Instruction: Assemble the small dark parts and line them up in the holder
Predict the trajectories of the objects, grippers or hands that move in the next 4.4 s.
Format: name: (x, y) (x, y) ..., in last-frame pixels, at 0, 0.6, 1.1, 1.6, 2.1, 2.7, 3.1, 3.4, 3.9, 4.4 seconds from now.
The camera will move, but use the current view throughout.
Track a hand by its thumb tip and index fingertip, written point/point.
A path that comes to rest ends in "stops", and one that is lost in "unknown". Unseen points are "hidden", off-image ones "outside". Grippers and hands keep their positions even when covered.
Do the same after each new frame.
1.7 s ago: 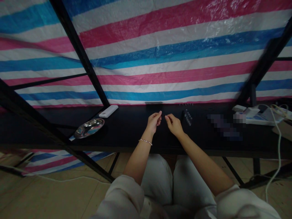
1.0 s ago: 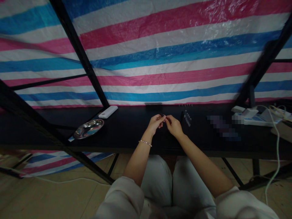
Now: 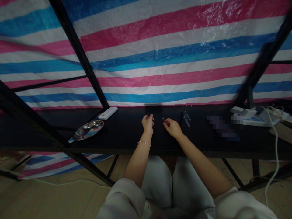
small translucent tip: (163, 119) (173, 120) (190, 127) (188, 127) (189, 129) (189, 128) (189, 127) (190, 127) (178, 125) (165, 125)
left hand: (153, 114)/(152, 116) (161, 116)/(158, 118) (178, 128)/(175, 128) (181, 128)/(178, 128) (182, 131)/(177, 126) (182, 129)/(179, 126) (182, 129)/(179, 127) (181, 128)/(179, 127) (169, 117)/(165, 119) (165, 118)/(163, 119)
right hand: (164, 124)/(164, 123) (173, 120)/(173, 120) (191, 127)/(192, 129) (189, 128)/(190, 128) (189, 130)/(192, 128) (189, 128)/(192, 128) (189, 128)/(191, 129) (190, 128)/(191, 129) (178, 132)/(179, 133) (165, 125)/(166, 125)

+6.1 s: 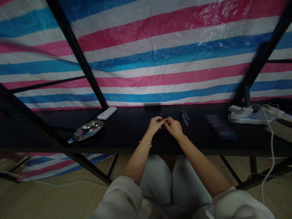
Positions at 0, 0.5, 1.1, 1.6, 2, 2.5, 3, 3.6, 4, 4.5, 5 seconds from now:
small dark cylinder: (161, 118) (161, 121) (162, 119) (169, 117) (175, 117) (175, 117) (176, 116) (176, 116) hidden hidden hidden
small dark cylinder: hidden hidden hidden hidden hidden hidden (180, 120) (179, 119) (170, 113) (160, 113) (159, 113)
small translucent tip: (162, 115) (161, 119) (162, 117) (169, 115) (175, 114) (175, 114) (176, 114) (176, 114) hidden hidden hidden
small translucent tip: hidden hidden hidden hidden hidden (186, 121) (186, 121) (187, 121) (177, 115) (166, 113) (165, 111)
left hand: (166, 120)/(164, 122) (162, 123)/(161, 124) (163, 122)/(162, 123) (171, 121)/(169, 121) (176, 120)/(174, 120) (176, 122)/(175, 121) (176, 122)/(175, 121) (180, 123)/(178, 123) (174, 114)/(173, 115) (163, 111)/(163, 113) (162, 111)/(163, 113)
right hand: (165, 122)/(165, 122) (166, 122)/(164, 120) (189, 111)/(188, 107) (194, 118)/(193, 114) (189, 124)/(189, 121) (186, 123)/(189, 123) (186, 123)/(188, 123) (187, 122)/(188, 124) (179, 119)/(179, 117) (171, 115)/(167, 113) (171, 113)/(167, 111)

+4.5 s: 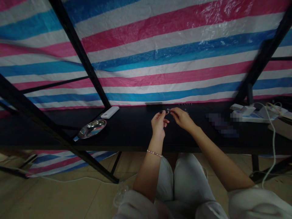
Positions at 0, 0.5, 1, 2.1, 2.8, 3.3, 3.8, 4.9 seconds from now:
small dark cylinder: (162, 112) (161, 112) (161, 112) (162, 115) (164, 117) (164, 119) (164, 119) (171, 115)
left hand: (165, 110)/(165, 112) (164, 109)/(165, 112) (163, 111)/(164, 113) (166, 113)/(165, 115) (169, 115)/(168, 117) (169, 117)/(169, 119) (169, 118)/(168, 121) (172, 120)/(171, 120)
right hand: (172, 114)/(169, 112) (173, 112)/(169, 110) (173, 113)/(169, 112) (173, 116)/(170, 116) (173, 120)/(164, 112) (170, 120)/(163, 112) (169, 121)/(161, 113) (195, 117)/(192, 112)

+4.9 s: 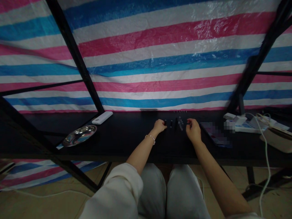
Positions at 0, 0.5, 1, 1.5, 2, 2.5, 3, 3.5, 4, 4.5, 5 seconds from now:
small dark cylinder: hidden (176, 125) (176, 125) (176, 124) (163, 124) (159, 127) (159, 128) (160, 128) stops
small translucent tip: hidden hidden (181, 126) (181, 126) (173, 126) (166, 127) (165, 128) (166, 126) (167, 126) (166, 125) (165, 126)
left hand: (167, 128)/(165, 128) (169, 129)/(166, 128) (176, 129)/(177, 125) (177, 128)/(177, 126) (166, 124)/(164, 123) (161, 127)/(160, 125) (160, 129)/(159, 126) (161, 128)/(161, 127) (162, 129)/(161, 127) (162, 128)/(161, 127) (164, 128)/(163, 126)
right hand: (189, 125)/(187, 120) (183, 128)/(184, 125) (180, 127)/(184, 128) (181, 126)/(183, 128) (175, 128)/(173, 126) (169, 130)/(167, 127) (169, 129)/(166, 128) (168, 127)/(165, 123) (169, 124)/(170, 125) (166, 124)/(169, 128) (165, 124)/(168, 128)

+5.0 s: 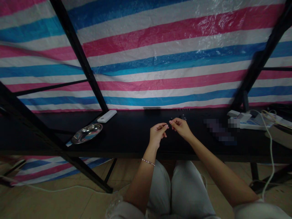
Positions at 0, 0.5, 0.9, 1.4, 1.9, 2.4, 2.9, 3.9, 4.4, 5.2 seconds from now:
small dark cylinder: hidden hidden hidden (180, 120) (180, 120) (179, 119) (175, 120) (167, 124) stops
small translucent tip: hidden hidden hidden hidden hidden (184, 122) (182, 122) (172, 124) stops
left hand: (168, 125)/(167, 124) (167, 122)/(165, 121) (167, 123)/(166, 123) (168, 125)/(167, 125) (170, 128)/(169, 129) (181, 126)/(180, 120) (177, 122)/(176, 122) (168, 123)/(165, 123) (170, 125)/(169, 125) (171, 126)/(169, 125)
right hand: (170, 122)/(172, 126) (186, 114)/(185, 116) (189, 117)/(188, 118) (188, 123)/(188, 120) (183, 124)/(186, 123) (183, 124)/(185, 124) (182, 123)/(182, 124) (175, 127)/(172, 125) (175, 126)/(173, 123) (176, 126)/(175, 127)

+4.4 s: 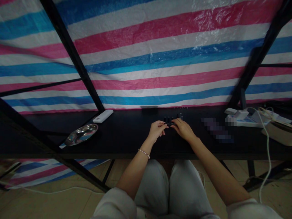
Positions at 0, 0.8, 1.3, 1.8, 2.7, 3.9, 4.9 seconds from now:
small dark cylinder: (166, 125) (166, 125) (158, 120) (159, 119) (161, 120) (161, 120) hidden
small dark cylinder: hidden hidden hidden (177, 117) (177, 117) (177, 117) (170, 119)
small translucent tip: (170, 125) (170, 124) (159, 120) (160, 118) (161, 118) (161, 117) hidden
left hand: (167, 125)/(166, 124) (168, 126)/(167, 124) (160, 123)/(159, 121) (161, 122)/(160, 121) (162, 125)/(161, 125) (179, 126)/(178, 116) (172, 120)/(170, 119)
right hand: (172, 126)/(171, 122) (173, 125)/(172, 126) (177, 123)/(174, 122) (182, 121)/(179, 119) (185, 121)/(183, 119) (183, 121)/(184, 122) (181, 120)/(181, 119)

